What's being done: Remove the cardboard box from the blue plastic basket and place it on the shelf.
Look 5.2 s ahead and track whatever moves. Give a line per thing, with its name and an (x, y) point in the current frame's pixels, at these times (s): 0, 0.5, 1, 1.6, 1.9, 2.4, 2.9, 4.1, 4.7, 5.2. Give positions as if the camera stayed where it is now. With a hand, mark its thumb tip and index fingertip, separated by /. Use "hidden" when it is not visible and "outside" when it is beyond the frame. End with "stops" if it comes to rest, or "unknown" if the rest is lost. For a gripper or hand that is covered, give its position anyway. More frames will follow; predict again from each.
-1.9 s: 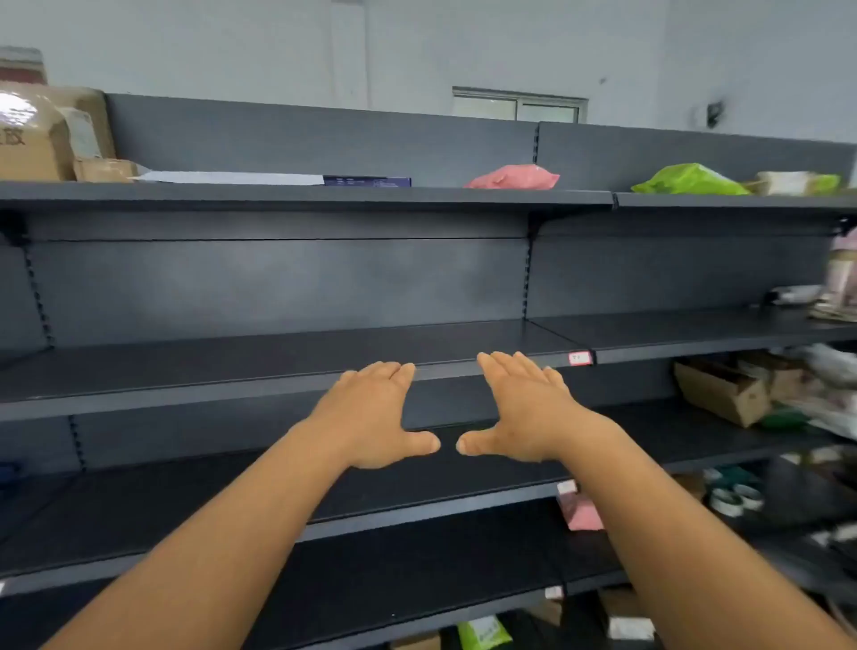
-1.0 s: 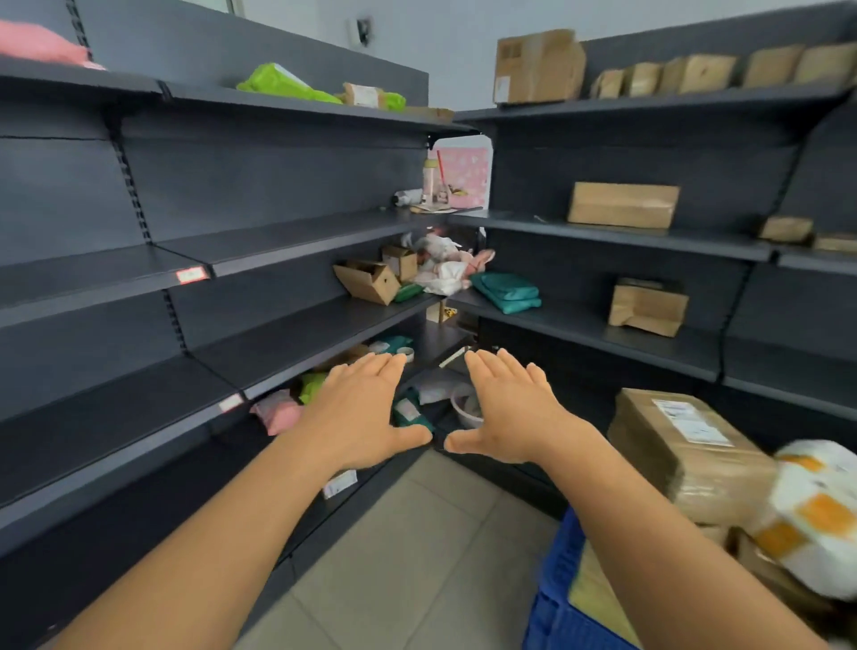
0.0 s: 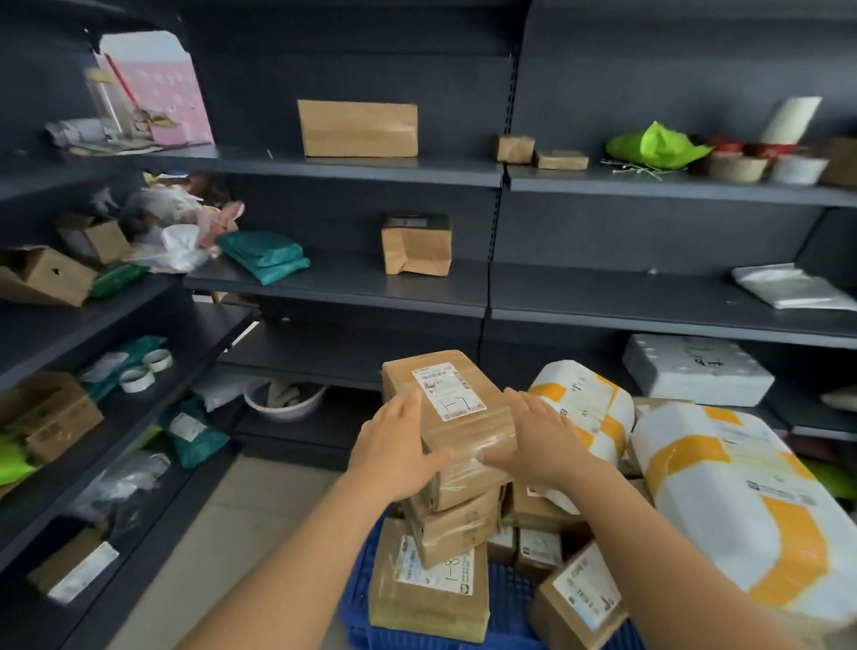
taped cardboard box marked 1-7: (451, 426) (451, 408) (438, 402) (90, 611) hidden hidden hidden hidden hidden hidden
left hand: (456, 445)/(420, 379) (476, 429)/(424, 395) (464, 448)/(396, 401) outside unknown
right hand: (476, 446)/(503, 379) (469, 422)/(493, 385) (461, 433)/(477, 374) outside/(205, 493) unknown

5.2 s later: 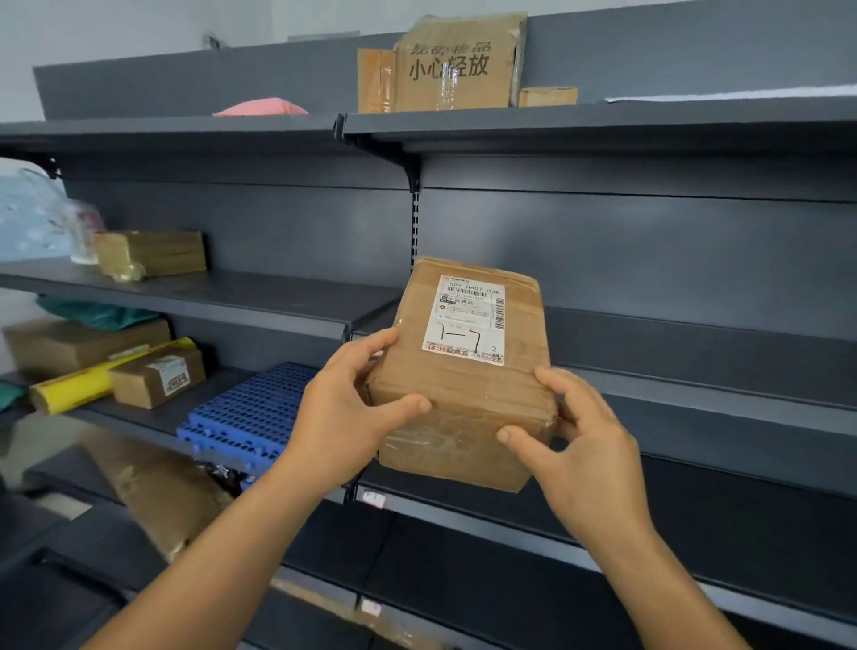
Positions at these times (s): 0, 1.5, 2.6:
taped cardboard box marked 1-7: (463, 373) (429, 409) (486, 472)
left hand: (428, 407)/(403, 330) (420, 439)/(412, 409) outside
right hand: (499, 435)/(530, 364) (462, 451)/(474, 429) outside

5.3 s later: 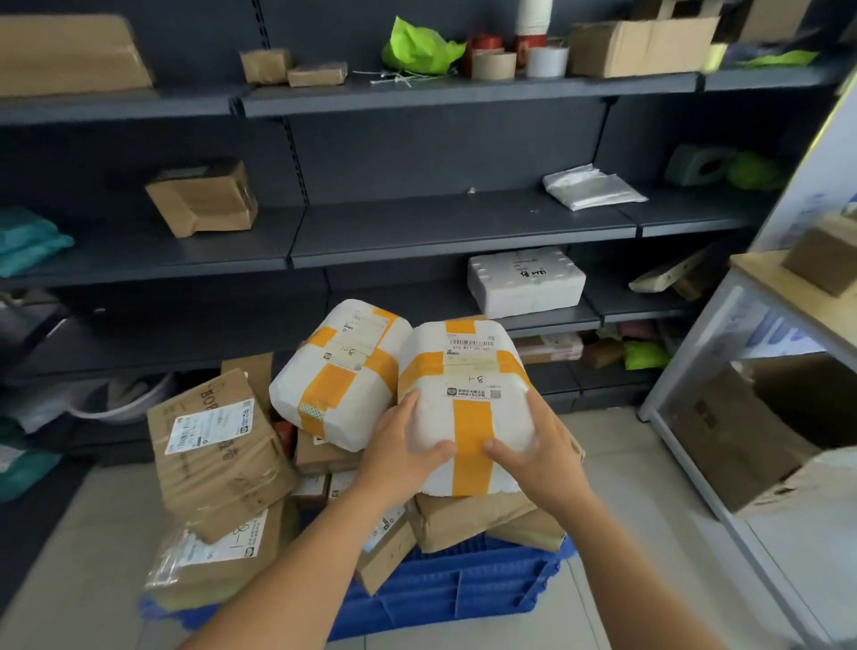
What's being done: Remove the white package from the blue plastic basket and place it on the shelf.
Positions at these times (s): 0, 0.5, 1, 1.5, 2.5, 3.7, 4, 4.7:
white foam package with orange tape cross: (465, 405) (404, 395) outside hidden hidden hidden hidden hidden
left hand: (454, 439)/(414, 381) (400, 454)/(348, 379) outside unknown
right hand: (476, 437)/(521, 391) (437, 446)/(494, 365) outside/(6, 600) unknown

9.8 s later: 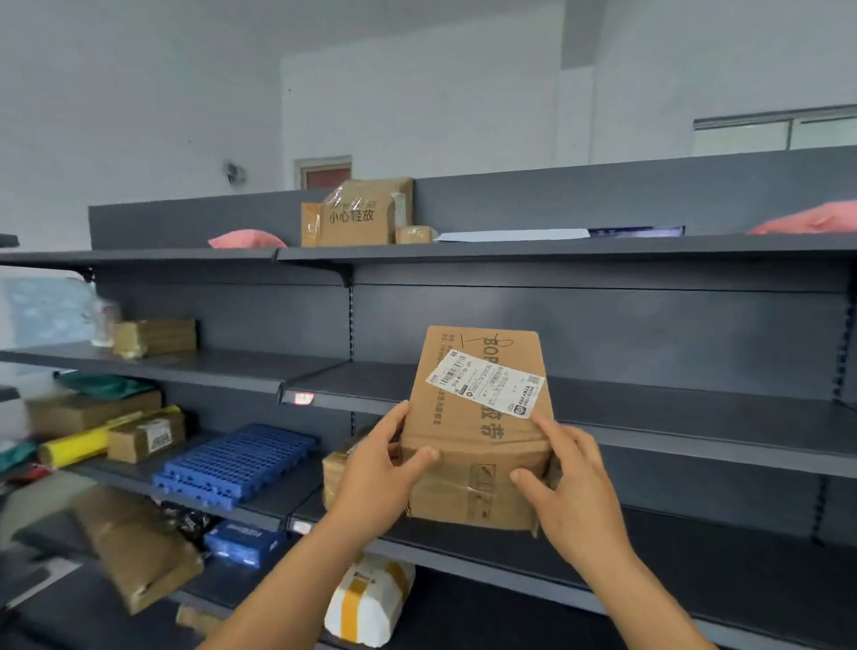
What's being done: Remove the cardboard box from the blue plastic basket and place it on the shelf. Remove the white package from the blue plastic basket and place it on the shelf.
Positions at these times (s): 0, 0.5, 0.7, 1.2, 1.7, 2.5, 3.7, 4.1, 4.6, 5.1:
cardboard box with BOPP print: (477, 423) (376, 373) (359, 368) (358, 361) (364, 357) stops
left hand: (436, 451)/(425, 399) (347, 370)/(329, 338) (330, 356)/(317, 328) (327, 349)/(325, 327) (340, 347)/(338, 318) (489, 472)/(504, 418) unknown
right hand: (517, 464)/(536, 405) (398, 371)/(407, 336) (373, 360)/(385, 329) (361, 349)/(377, 325) (361, 354)/(382, 319) (491, 480)/(532, 435) unknown

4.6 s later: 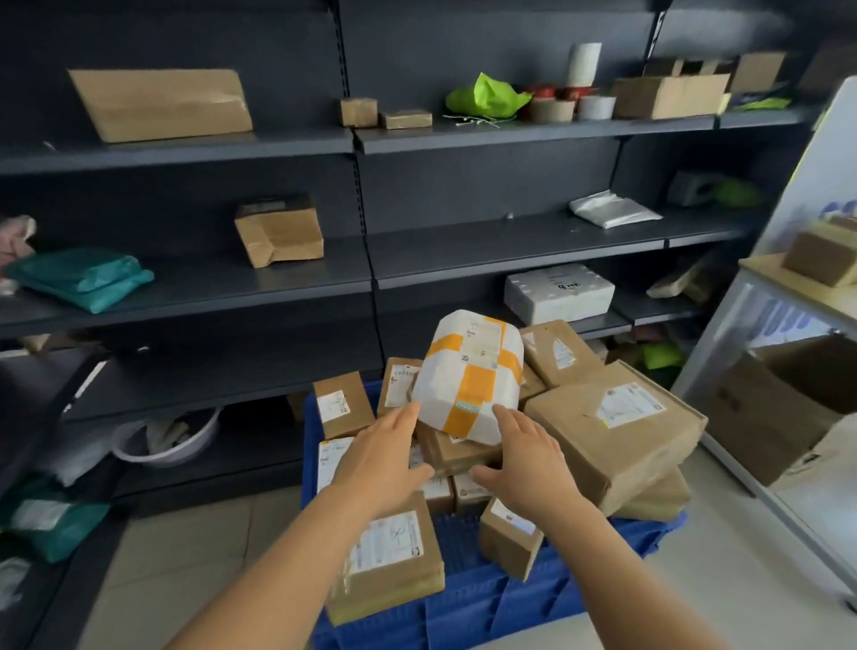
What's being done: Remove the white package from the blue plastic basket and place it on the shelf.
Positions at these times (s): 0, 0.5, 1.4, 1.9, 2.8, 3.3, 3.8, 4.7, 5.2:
white foam package with orange tape and green patterned patch: (467, 375) (476, 366) (407, 347) (193, 436) hidden hidden hidden hidden hidden
left hand: (434, 460)/(419, 390) (467, 375)/(434, 339) (407, 381)/(359, 348) (193, 538)/(69, 486) unknown
right hand: (470, 459)/(496, 394) (470, 401)/(513, 346) (423, 403)/(442, 320) (243, 543)/(241, 397) unknown

